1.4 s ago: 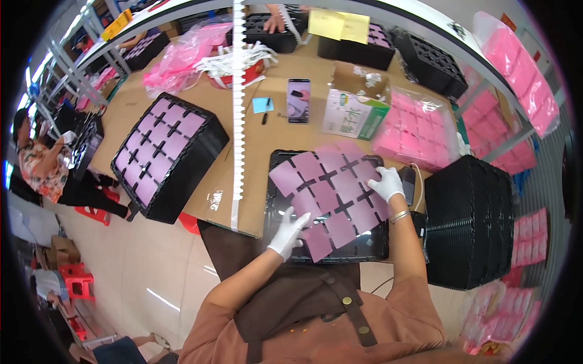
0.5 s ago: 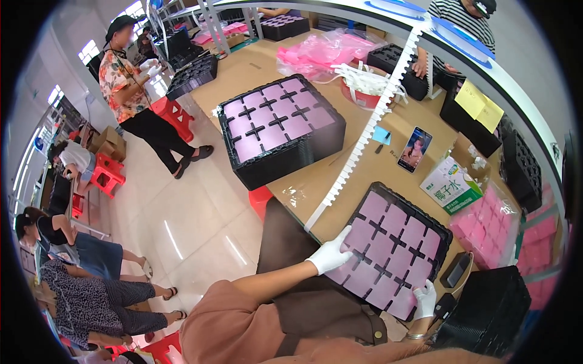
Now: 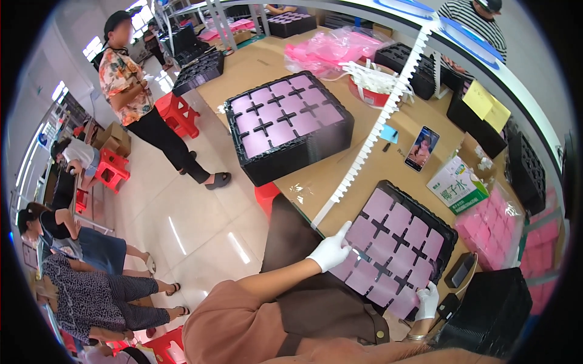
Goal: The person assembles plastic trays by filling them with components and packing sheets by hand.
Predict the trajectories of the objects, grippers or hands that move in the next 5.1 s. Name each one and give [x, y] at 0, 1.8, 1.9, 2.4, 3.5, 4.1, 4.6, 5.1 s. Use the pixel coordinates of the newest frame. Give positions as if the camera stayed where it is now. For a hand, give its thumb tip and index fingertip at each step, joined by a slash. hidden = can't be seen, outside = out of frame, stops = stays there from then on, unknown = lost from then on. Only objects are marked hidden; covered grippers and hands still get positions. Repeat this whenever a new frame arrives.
pink foam grid sheet: [389, 254] [409, 246] [422, 225] [413, 237] [399, 250] [396, 252] [400, 251] [400, 251]
left hand: [353, 248]/[346, 222] [373, 217]/[375, 203] [395, 186]/[396, 176] [372, 220]/[374, 208] [342, 244]/[341, 222] [392, 226]/[389, 200] [370, 251]/[381, 230] [340, 285]/[354, 268]
right hand: [419, 290]/[424, 281] [450, 267]/[458, 257] [467, 239]/[472, 230] [450, 264]/[458, 252] [433, 287]/[435, 285] [445, 235]/[443, 233] [437, 256]/[432, 258] [413, 289]/[410, 293]

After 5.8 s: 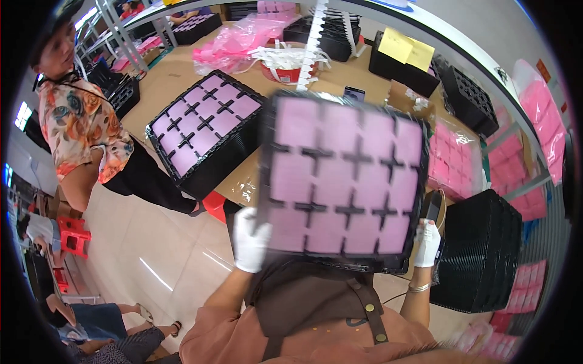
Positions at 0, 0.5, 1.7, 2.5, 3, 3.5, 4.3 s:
pink foam grid sheet: [344, 177] [199, 121] stops
black plastic tray: [343, 180] [200, 123] stops
long white strip of adhesive tabs: [312, 45] [299, 96] [274, 93] [287, 110] [292, 109] [299, 104] [319, 99]
small white adhesive tab: hidden hidden hidden [326, 207] [318, 234] stops
left hand: [267, 226]/[254, 210] [166, 171]/[157, 168] [288, 174]/[291, 179] [307, 177]/[310, 181] [310, 185]/[313, 189] [307, 178]/[309, 178] [325, 190]/[329, 195]
right hand: [425, 220]/[417, 222] [282, 181]/[279, 182] [332, 176]/[335, 174] [329, 210]/[333, 208] [323, 207]/[326, 200] [361, 192]/[362, 191] [333, 203]/[334, 200]

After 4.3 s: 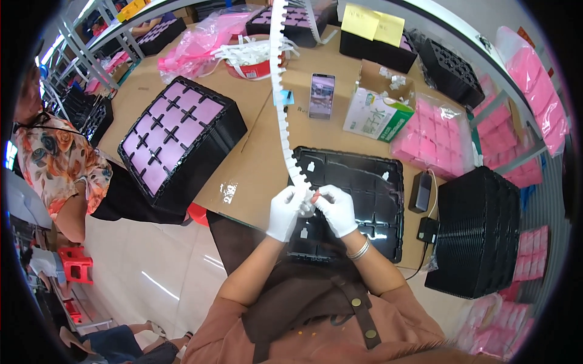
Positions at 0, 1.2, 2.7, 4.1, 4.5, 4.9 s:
long white strip of adhesive tabs: [278, 96] [266, 112] [272, 106] [276, 106] [275, 101] [275, 100]
small white adhesive tab: [385, 176] [385, 176] [385, 176] [385, 176] [389, 184] [387, 188]
left hand: [302, 189]/[307, 194] [279, 189]/[285, 192] [279, 190]/[286, 193] [274, 191]/[281, 194] stops
right hand: [312, 201]/[313, 197] [392, 240]/[393, 239] [389, 175]/[387, 175] [396, 179]/[395, 179] [393, 187]/[397, 184] [390, 186]/[391, 184]

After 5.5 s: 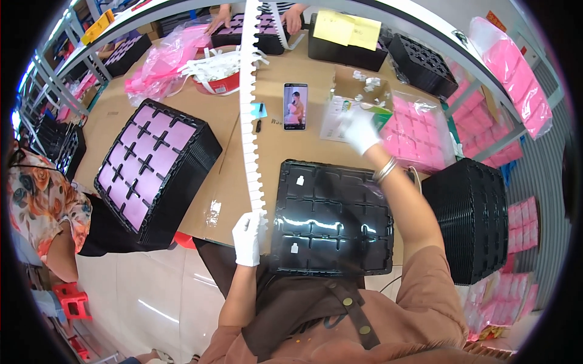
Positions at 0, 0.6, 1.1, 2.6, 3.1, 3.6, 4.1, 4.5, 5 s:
long white strip of adhesive tabs: [248, 114] [256, 121] [260, 121] [256, 140] [260, 141] [261, 145] [248, 115] stops
left hand: [257, 213]/[264, 214] [262, 213]/[267, 214] [263, 213]/[270, 214] [257, 216]/[265, 216] [262, 216]/[269, 215] [261, 215]/[268, 216] [264, 221]/[248, 206] [280, 222]/[273, 208] [283, 241]/[278, 223]
right hand: [342, 128]/[338, 128] [308, 179]/[307, 177] [305, 179]/[306, 176] [307, 244]/[302, 244] [309, 243]/[301, 242] [302, 243]/[302, 242] [377, 93]/[379, 91] [395, 145]/[399, 139] [421, 137]/[421, 136]

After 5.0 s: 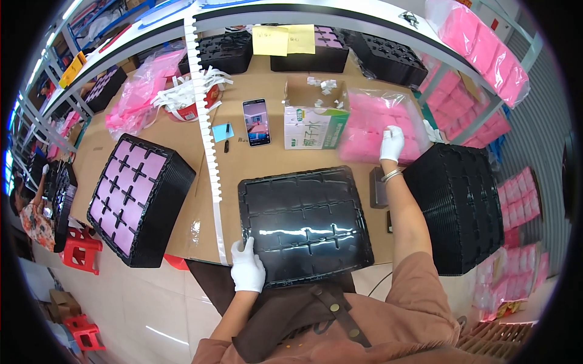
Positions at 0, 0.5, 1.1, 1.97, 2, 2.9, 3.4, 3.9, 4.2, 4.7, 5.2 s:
black plastic tray: [305, 226] [303, 228] [303, 228] [303, 228] [303, 228] [303, 228] [303, 228] [303, 228] [304, 228] [199, 202] [130, 189]
pink foam grid sheet: [381, 126] [344, 173] [302, 222] [304, 223] [304, 223] [302, 226] [304, 226] [304, 226] [306, 226] [202, 198] [129, 187]
left hand: [259, 254]/[252, 238] [306, 196]/[313, 198] [256, 228]/[260, 231] [264, 242]/[255, 233] [264, 245]/[255, 234] [278, 212]/[261, 194] [283, 271]/[278, 246] [276, 289]/[274, 276] [261, 269]/[247, 259] [171, 278]/[157, 270] [119, 246]/[115, 246]
right hand: [387, 130]/[387, 129] [327, 230]/[326, 225] [355, 218]/[361, 211] [345, 201]/[351, 201] [345, 201]/[351, 200] [335, 176]/[335, 174] [347, 221]/[345, 222] [350, 257]/[351, 259] [373, 230]/[377, 225] [343, 214]/[338, 208] [227, 196]/[228, 194]

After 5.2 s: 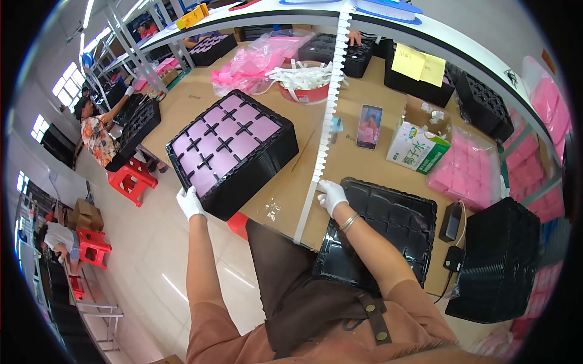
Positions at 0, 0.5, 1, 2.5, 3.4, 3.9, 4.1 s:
long white strip of adhesive tabs: [329, 118] [323, 117] [323, 101] [324, 118] [336, 110] [349, 111] [348, 109]
small white adhesive tab: hidden hidden [330, 206] [362, 194] [362, 194] hidden hidden
left hand: [192, 186]/[187, 184] [194, 186]/[188, 187] [330, 190]/[331, 191] [317, 178]/[319, 181] [330, 172]/[334, 177] [347, 178]/[350, 184] [346, 174]/[348, 174]
right hand: [322, 182]/[322, 181] [323, 186]/[321, 184] [335, 207]/[334, 205] [339, 251]/[339, 247] [419, 217]/[419, 216] [353, 194]/[355, 191] [359, 195]/[361, 194]

